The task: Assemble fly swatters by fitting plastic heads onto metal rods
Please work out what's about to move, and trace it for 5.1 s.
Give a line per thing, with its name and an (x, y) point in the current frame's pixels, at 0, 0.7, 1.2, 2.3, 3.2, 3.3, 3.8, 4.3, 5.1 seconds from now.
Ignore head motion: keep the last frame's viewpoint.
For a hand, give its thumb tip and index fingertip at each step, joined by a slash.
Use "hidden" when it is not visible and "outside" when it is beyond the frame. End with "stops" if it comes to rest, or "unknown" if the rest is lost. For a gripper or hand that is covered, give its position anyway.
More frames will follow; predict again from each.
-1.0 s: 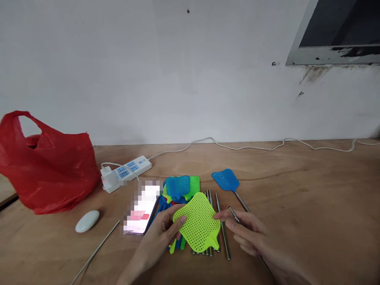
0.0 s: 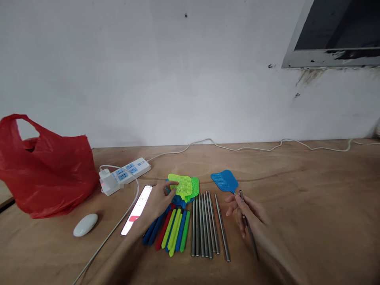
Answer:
blue swatter head: (224, 180) (224, 180) (224, 180) (224, 180) (224, 180) (224, 180) (224, 180) (226, 183) (209, 182)
metal rod: (249, 226) (240, 216) (233, 223) (219, 222) stops
blue handle grip: (256, 224) (256, 224) (256, 224) (256, 224) (256, 224) (256, 224) (262, 233) (267, 243) (274, 242)
left hand: (177, 188)/(180, 185) (177, 190)/(183, 189) (197, 213)/(200, 209) (196, 224)/(196, 222) (204, 255)/(192, 237) (204, 257)/(192, 237) (209, 258)/(194, 235) (199, 229)/(191, 233) (185, 202)/(188, 191)
right hand: (236, 195)/(226, 201) (241, 192)/(236, 201) (225, 200)/(229, 180) (217, 262)/(226, 237) (217, 260)/(227, 239) (217, 259)/(227, 238) (216, 247)/(227, 232) (237, 197)/(244, 201) (227, 194)/(231, 204)

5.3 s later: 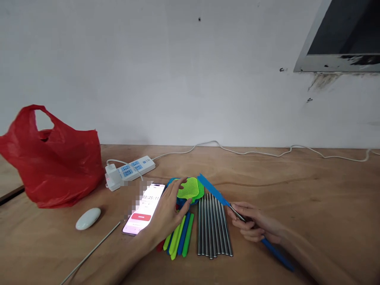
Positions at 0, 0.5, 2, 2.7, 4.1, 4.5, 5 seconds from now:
blue swatter head: (212, 189) (206, 208) (209, 195) (188, 189) stops
telescopic metal rod: (240, 217) (241, 229) (244, 205) (245, 202) (229, 196) (233, 194) (237, 198)
blue handle grip: (276, 253) (282, 254) (273, 250) (265, 244) (199, 211) (201, 215) (197, 214)
left hand: (190, 198)/(189, 180) (192, 202)/(191, 206) (197, 200)/(198, 197) (181, 189)/(183, 189) (201, 216)/(202, 210) (202, 212)/(202, 231) (196, 221)/(183, 224)
right hand: (231, 205)/(236, 219) (226, 218)/(240, 234) (237, 198)/(229, 197) (233, 190)/(232, 198) (235, 193)/(230, 192) (241, 189)/(240, 188) (246, 183)/(245, 185)

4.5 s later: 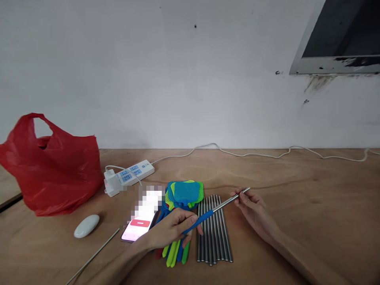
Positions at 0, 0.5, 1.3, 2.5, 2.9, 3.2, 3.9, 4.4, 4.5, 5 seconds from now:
telescopic metal rod: (231, 199) (236, 202) (233, 215) (214, 212) (218, 225) (217, 228) (217, 257) (251, 227) (241, 229) (229, 227)
blue handle grip: (198, 222) (196, 221) (194, 246) (195, 240) stops
left hand: (201, 218)/(202, 237) (195, 227)/(182, 231) (198, 233)/(192, 236) (199, 221)/(199, 224) (184, 237)/(185, 244) (173, 246)/(175, 254) (196, 266)/(198, 271) (195, 227)/(196, 228) (197, 224)/(196, 225) (197, 223)/(195, 223)
right hand: (240, 193)/(238, 192) (244, 187)/(243, 189) (236, 191)/(234, 194) (225, 206)/(225, 208) (247, 212)/(247, 210) (261, 216)/(262, 215) (237, 253)/(234, 249) (243, 192)/(245, 206) (234, 197)/(234, 202) (225, 209)/(233, 220)

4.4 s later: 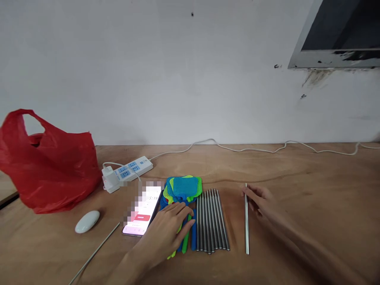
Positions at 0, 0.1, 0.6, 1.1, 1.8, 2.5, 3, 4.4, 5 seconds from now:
telescopic metal rod: (246, 219) (237, 221) (226, 218) (226, 218) (226, 218) (232, 219) (235, 203) (227, 196) (228, 196)
blue handle grip: (194, 234) (194, 234) (194, 234) (194, 234) (193, 231) (190, 231) (192, 240) (198, 224) (199, 222)
left hand: (194, 220)/(194, 221) (195, 217)/(195, 218) (196, 216)/(194, 216) (196, 223)/(195, 219) (197, 228)/(194, 224) (194, 229)/(191, 232) (196, 216)/(189, 221) (197, 221)/(198, 220) (198, 219)/(200, 215)
right hand: (240, 186)/(241, 199) (231, 191)/(231, 196) (222, 202)/(230, 212) (222, 202)/(230, 213) (221, 203)/(229, 213) (222, 199)/(227, 211) (237, 186)/(234, 193) stops

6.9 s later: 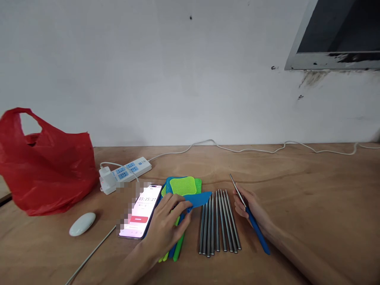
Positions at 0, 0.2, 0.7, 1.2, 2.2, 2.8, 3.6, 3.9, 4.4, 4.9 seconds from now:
blue swatter head: (197, 199) (198, 195) (194, 201) (200, 204) (187, 185) (189, 190) (187, 189) (187, 190) stops
telescopic metal rod: (239, 192) (238, 192) (237, 193) (236, 193) (220, 218) (223, 217) (223, 212) (223, 213) (225, 216) (224, 216)
blue handle grip: (258, 231) (258, 232) (258, 232) (258, 232) (264, 242) (264, 242) (266, 241) (266, 242) (269, 246) (268, 247)
left hand: (187, 209)/(192, 209) (185, 204)/(183, 205) (185, 199)/(185, 190) (189, 203)/(189, 199) (188, 196)/(186, 189) (192, 202)/(180, 184) (189, 198)/(175, 184) (188, 197)/(174, 185) (189, 199)/(175, 187) (190, 200)/(175, 188)
right hand: (236, 183)/(233, 196) (235, 184)/(232, 196) (234, 186)/(232, 196) (233, 186)/(231, 197) (221, 219)/(212, 215) (221, 218)/(211, 215) (223, 211)/(214, 209) (223, 211)/(214, 210) (224, 213)/(215, 213) (222, 212)/(214, 213)

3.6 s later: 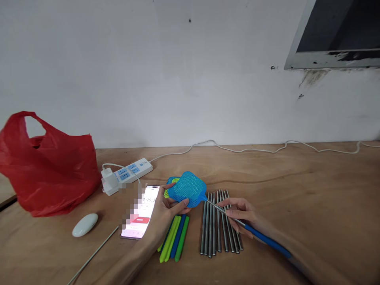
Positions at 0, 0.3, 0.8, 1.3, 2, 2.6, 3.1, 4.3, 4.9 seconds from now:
blue swatter head: (188, 189) (188, 190) (189, 192) (189, 192) (189, 191) (192, 194) (219, 172) (233, 171) (236, 165)
telescopic metal rod: (224, 212) (225, 213) (226, 216) (225, 216) (224, 217) (227, 219) (236, 205) (248, 198) (250, 200)
blue handle grip: (268, 241) (268, 241) (271, 246) (270, 247) (266, 249) (269, 251) (261, 250) (273, 241) (265, 246)
left hand: (190, 198)/(176, 184) (189, 197)/(175, 185) (190, 199)/(176, 187) (191, 200)/(176, 188) (189, 194)/(179, 179) (192, 198)/(182, 181) (192, 203)/(189, 207) (189, 209)/(185, 217) (193, 208)/(189, 219)
right hand: (225, 211)/(215, 210) (224, 211)/(215, 210) (225, 213)/(216, 213) (223, 212)/(215, 213) (220, 216)/(213, 214) (220, 214)/(213, 215) (229, 195)/(230, 195) (242, 195)/(240, 192) (242, 181)/(241, 190)

